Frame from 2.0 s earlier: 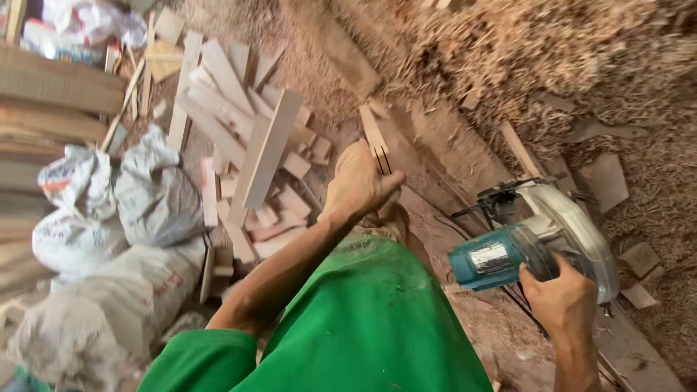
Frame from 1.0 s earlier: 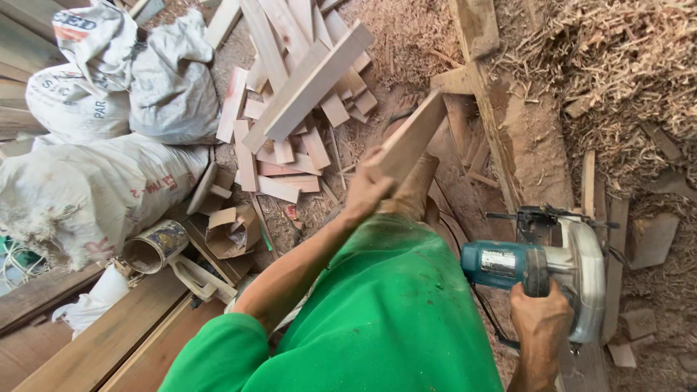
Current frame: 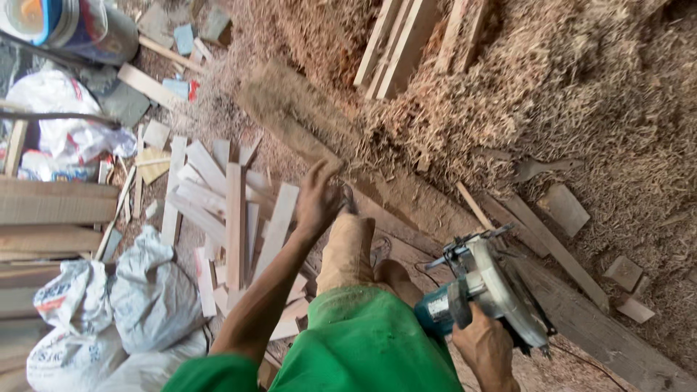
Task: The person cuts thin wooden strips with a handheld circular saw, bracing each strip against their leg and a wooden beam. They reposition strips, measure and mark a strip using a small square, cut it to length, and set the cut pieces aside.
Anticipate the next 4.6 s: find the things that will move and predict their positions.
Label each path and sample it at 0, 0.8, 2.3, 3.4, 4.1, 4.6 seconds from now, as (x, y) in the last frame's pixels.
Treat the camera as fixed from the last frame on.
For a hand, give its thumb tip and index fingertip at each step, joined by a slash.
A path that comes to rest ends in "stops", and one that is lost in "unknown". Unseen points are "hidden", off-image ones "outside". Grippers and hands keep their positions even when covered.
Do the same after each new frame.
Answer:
teal and silver circular saw: (481, 292) (476, 307) (472, 283) (469, 294) (427, 280) (366, 272)
yellowish wooden strip: (377, 41) (371, 15) (334, 219) (344, 205) (349, 200) (349, 200)
left hand: (340, 193)/(336, 169) (324, 76)/(320, 81) (321, 231)/(318, 227) (329, 215)/(331, 199) (307, 222)/(297, 206) (310, 235)/(307, 236)
right hand: (454, 318)/(465, 314) (431, 341)/(445, 319) (450, 311)/(459, 300) (439, 325)/(447, 319) (422, 338)/(430, 313) (360, 342)/(361, 300)

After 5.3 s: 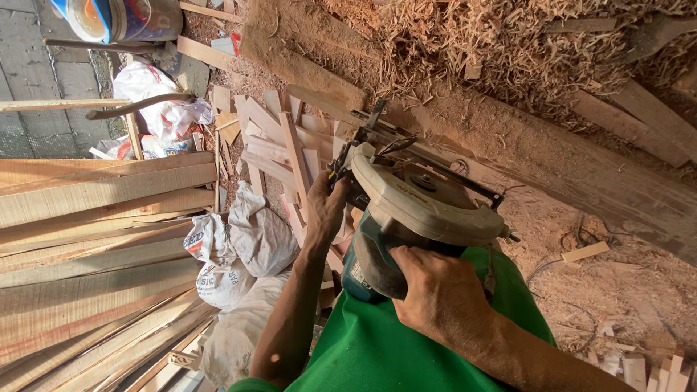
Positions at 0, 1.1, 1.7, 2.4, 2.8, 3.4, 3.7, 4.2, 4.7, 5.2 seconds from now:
teal and silver circular saw: (412, 207) (388, 215) (380, 213) (373, 211) (368, 210) (362, 207) (353, 203) (259, 167) (338, 215) (421, 207)
left hand: (344, 177)/(346, 178) (323, 185)/(326, 187) (315, 183)/(318, 185) (309, 182)/(313, 182) (305, 180)/(309, 180) (300, 179)/(304, 179) (292, 177)/(296, 176) (190, 150)/(196, 151) (269, 199)/(269, 190) (351, 173)/(352, 169)
right hand: (395, 292)/(394, 253) (376, 303)/(368, 271) (366, 296)/(359, 267) (359, 297)/(350, 264) (353, 295)/(344, 262) (347, 292)/(338, 259) (335, 282)/(327, 253) (267, 249)/(253, 221) (345, 317)/(336, 273) (407, 285)/(406, 241)

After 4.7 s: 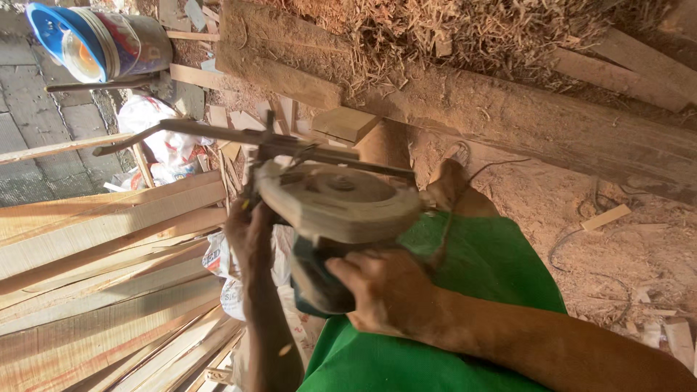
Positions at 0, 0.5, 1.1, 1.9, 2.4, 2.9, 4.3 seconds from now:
teal and silver circular saw: (332, 207) (415, 188) (386, 192) (350, 201) (338, 196) (312, 184) (575, 221)
left hand: (264, 202)/(264, 193) (343, 166)/(344, 161) (320, 175)/(322, 173) (290, 188)/(291, 180) (279, 187)/(279, 177) (258, 176)/(260, 166) (358, 152)/(352, 141)
right hand: (348, 306)/(333, 264) (408, 267)/(401, 223) (382, 282)/(371, 238) (346, 275)/(345, 262) (328, 270)/(327, 252) (296, 255)/(295, 240) (563, 260)/(585, 242)

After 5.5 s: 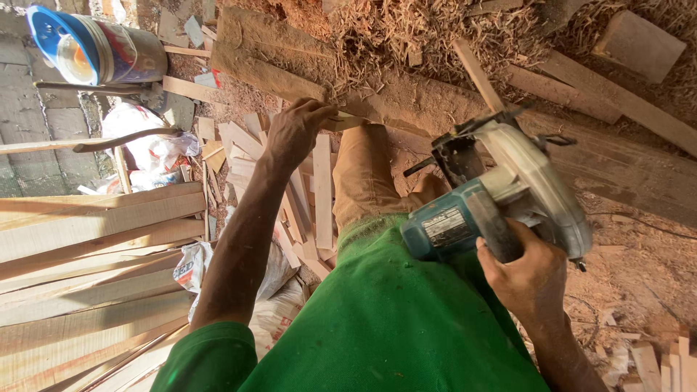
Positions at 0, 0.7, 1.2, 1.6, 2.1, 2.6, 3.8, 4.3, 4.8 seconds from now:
teal and silver circular saw: (503, 194) (386, 185) (376, 195) (361, 203) (353, 203) (345, 201) (335, 197) (330, 198) (309, 187)
left hand: (325, 120)/(336, 112) (321, 168)/(322, 169) (310, 177)/(315, 181) (295, 184)/(302, 189) (287, 184)/(294, 187) (280, 183)/(288, 188) (271, 182)/(278, 184) (266, 181)/(272, 184) (247, 175)/(254, 173)
right hand: (481, 240)/(493, 223) (379, 258)/(372, 214) (368, 271)/(360, 235) (354, 278)/(347, 250) (343, 275)/(334, 249) (334, 272)/(324, 244) (315, 269)/(309, 240) (308, 268)/(301, 236) (287, 253)/(285, 229)

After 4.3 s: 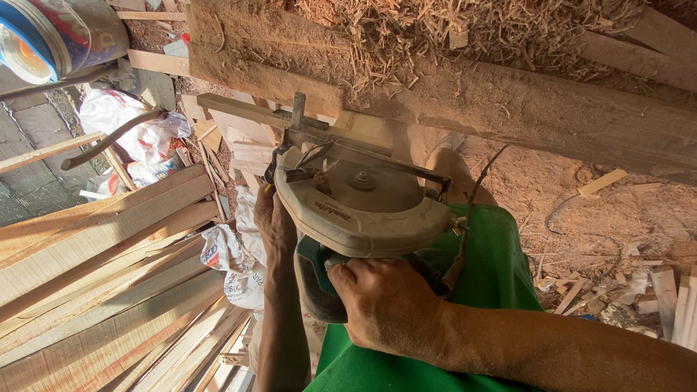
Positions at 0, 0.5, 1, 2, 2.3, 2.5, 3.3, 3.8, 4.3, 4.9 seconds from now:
teal and silver circular saw: (358, 206) (332, 196) (258, 198) (422, 188) (400, 199) (382, 207) (355, 205) (341, 203) (317, 197) (245, 196)
left hand: (279, 187)/(286, 186) (256, 183)/(264, 177) (174, 215)/(170, 193) (335, 173)/(339, 169) (317, 185)/(324, 185) (303, 193)/(310, 186) (279, 193)/(285, 187) (268, 194)/(272, 189) (248, 187)/(255, 181) (166, 204)/(168, 190)
right hand: (353, 306)/(339, 271) (327, 294)/(321, 269) (311, 298)/(278, 260) (422, 290)/(409, 241) (410, 298)/(400, 270) (395, 298)/(390, 281) (362, 296)/(364, 278) (350, 295)/(348, 276) (323, 296)/(321, 269) (292, 288)/(266, 258)

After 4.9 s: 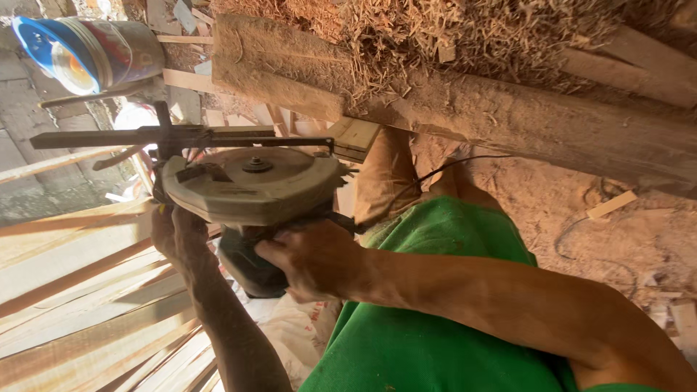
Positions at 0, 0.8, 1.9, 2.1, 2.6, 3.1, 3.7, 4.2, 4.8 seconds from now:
teal and silver circular saw: (253, 193) (636, 135) (582, 152) (579, 160) (573, 173) (567, 175) (476, 181) (424, 190) (410, 198)
yellowish wooden strip: (353, 137) (376, 121) (210, 205) (192, 187) (347, 132) (346, 129) stops
left hand: (183, 197)/(186, 186) (350, 104)/(379, 95) (214, 206)/(209, 167) (260, 158)/(246, 134) (381, 121)/(325, 108) (377, 122)/(323, 110) (344, 154)/(338, 137) (349, 170)/(346, 171) (337, 179)/(338, 179)
right hand: (289, 279)/(267, 248) (622, 175)/(650, 144) (565, 192)/(582, 176) (553, 197)/(572, 177) (535, 219)/(554, 202) (534, 220)/(550, 212) (478, 246)/(483, 219) (423, 274)/(412, 231) (407, 294)/(395, 248)

